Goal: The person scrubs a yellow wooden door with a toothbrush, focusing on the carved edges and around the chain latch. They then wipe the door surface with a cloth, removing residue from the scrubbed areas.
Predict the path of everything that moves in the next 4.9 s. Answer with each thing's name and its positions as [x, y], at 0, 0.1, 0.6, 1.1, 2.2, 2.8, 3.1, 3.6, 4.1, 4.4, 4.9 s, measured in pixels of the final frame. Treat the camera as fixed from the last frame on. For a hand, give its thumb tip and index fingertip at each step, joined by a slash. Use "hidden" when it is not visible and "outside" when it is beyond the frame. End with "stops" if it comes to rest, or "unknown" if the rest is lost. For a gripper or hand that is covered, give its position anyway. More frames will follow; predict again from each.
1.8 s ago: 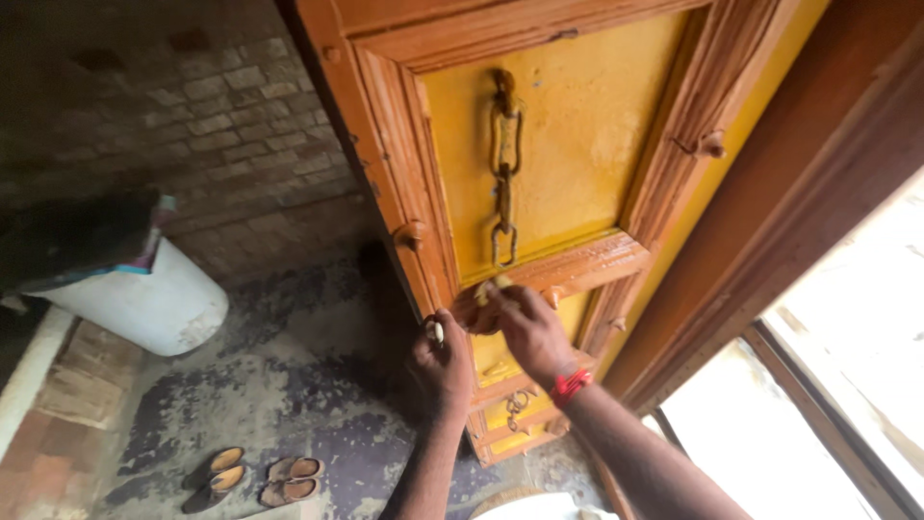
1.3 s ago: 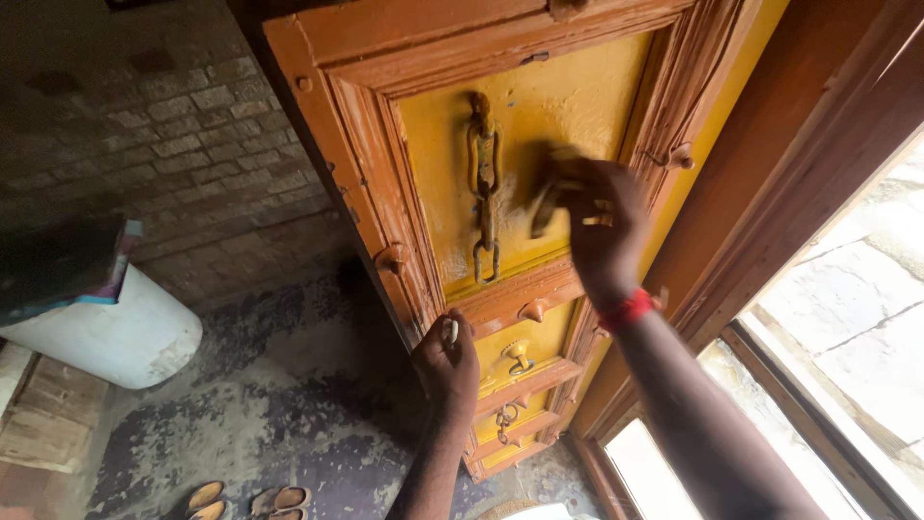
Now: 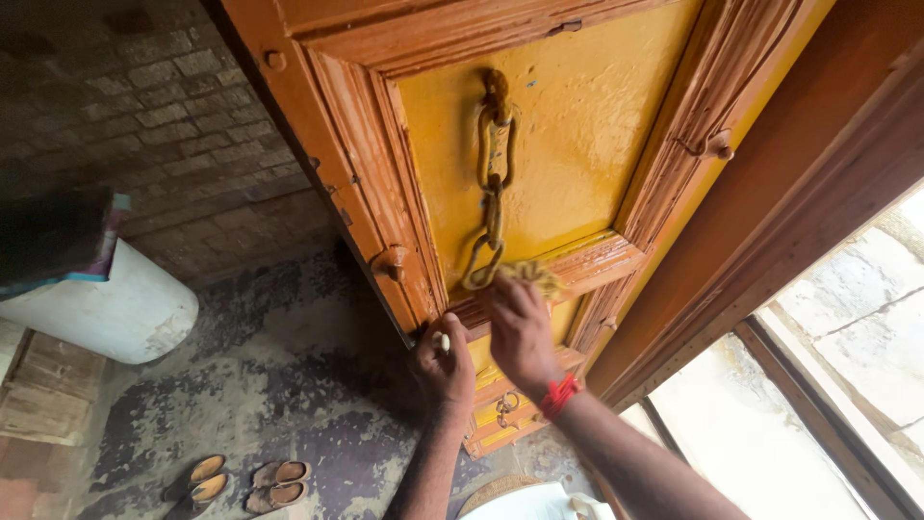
yellow cloth: [528, 279] [513, 284] [547, 267] [612, 248] [623, 245] [491, 301] [627, 250] [495, 304] [603, 240] [527, 271] [607, 251]
white toothbrush: [442, 344] [441, 344] [461, 337] [442, 352] [459, 353] [457, 359] [470, 357] [442, 366] stops
left hand: [451, 319]/[464, 338] [451, 318]/[464, 335] [467, 311]/[479, 330] [448, 326]/[463, 342] [468, 325]/[483, 347] [468, 329]/[480, 350] [480, 329]/[491, 352] [450, 338]/[463, 356] stops
right hand: [495, 311]/[479, 288] [479, 319]/[463, 297] [533, 315]/[512, 285] [586, 283]/[582, 252] [617, 277]/[606, 258] [481, 348]/[467, 322] [617, 295]/[601, 261] [480, 347]/[466, 325] [582, 280]/[575, 256] [503, 309]/[493, 282] [587, 298]/[584, 272]

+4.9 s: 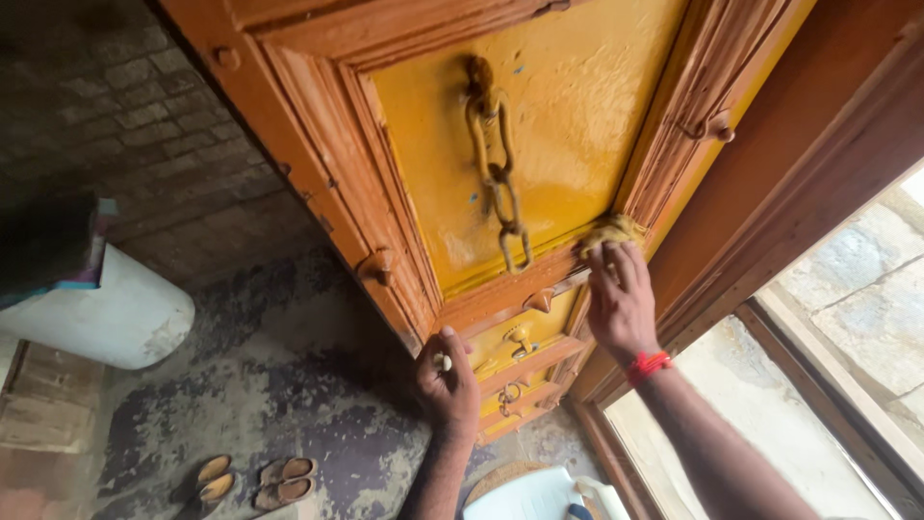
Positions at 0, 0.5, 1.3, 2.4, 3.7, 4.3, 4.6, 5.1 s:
yellow cloth: [609, 234] [479, 300] [509, 298] [436, 263] [631, 230] [735, 137] [689, 198] [734, 130]
white toothbrush: [443, 363] [434, 372] [445, 369] [383, 374] [449, 381] [519, 338] [542, 332] [575, 320]
left hand: [449, 334]/[462, 352] [441, 342]/[457, 358] [457, 342]/[471, 360] [393, 349]/[416, 354] [459, 356]/[476, 374] [533, 324]/[542, 345] [554, 313]/[563, 338] [592, 306]/[598, 326]
right hand: [591, 283]/[587, 257] [467, 362]/[450, 328] [495, 345]/[486, 322] [434, 317]/[435, 270] [615, 275]/[611, 246] [673, 202]/[678, 157] [666, 235]/[670, 197] [719, 186]/[743, 133]

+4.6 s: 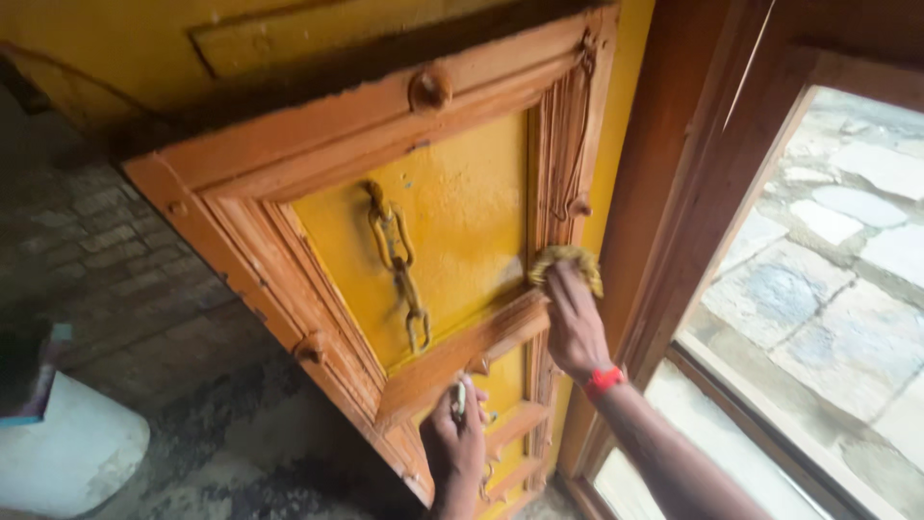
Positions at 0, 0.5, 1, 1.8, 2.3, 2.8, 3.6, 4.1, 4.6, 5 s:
yellow cloth: [564, 266] [579, 211] [503, 320] [496, 351] [540, 311] [399, 387] [378, 415] [479, 376] [557, 307] [499, 380]
white toothbrush: [459, 399] [488, 384] [475, 394] [446, 417] [395, 446] [352, 465] [330, 487] [348, 477] [419, 454] [449, 431]
left hand: [467, 380]/[481, 402] [500, 369]/[511, 387] [482, 368]/[498, 387] [453, 390]/[470, 410] [401, 417]/[421, 437] [359, 436]/[383, 449] [337, 458]/[361, 470] [358, 452]/[379, 471] [429, 434]/[445, 457] [457, 410]/[473, 429]
right hand: [554, 298]/[549, 266] [581, 254]/[583, 213] [491, 359]/[487, 325] [503, 367]/[501, 359] [538, 322]/[541, 310] [369, 441]/[360, 415] [354, 461]/[345, 439] [464, 400]/[464, 391] [561, 312]/[564, 309] [514, 369]/[510, 360]

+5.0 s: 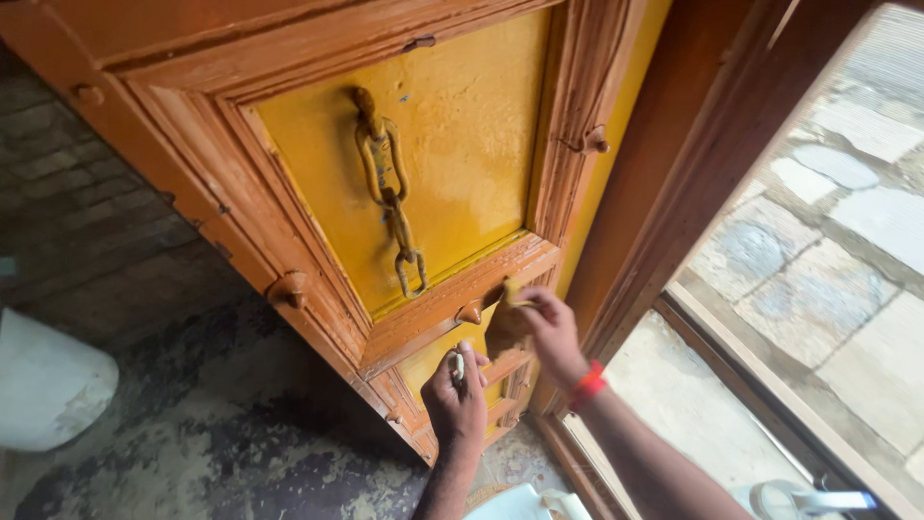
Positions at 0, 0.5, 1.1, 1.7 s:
yellow cloth: [505, 316] [535, 282] [467, 256] [521, 250]
white toothbrush: [458, 365] [460, 358] [462, 365] [480, 331]
left hand: [466, 344]/[482, 364] [469, 340]/[483, 354] [467, 338]/[481, 353] [494, 309]/[507, 332]
right hand: [521, 306]/[518, 296] [551, 277]/[552, 260] [484, 290]/[461, 267] [530, 283]/[512, 257]

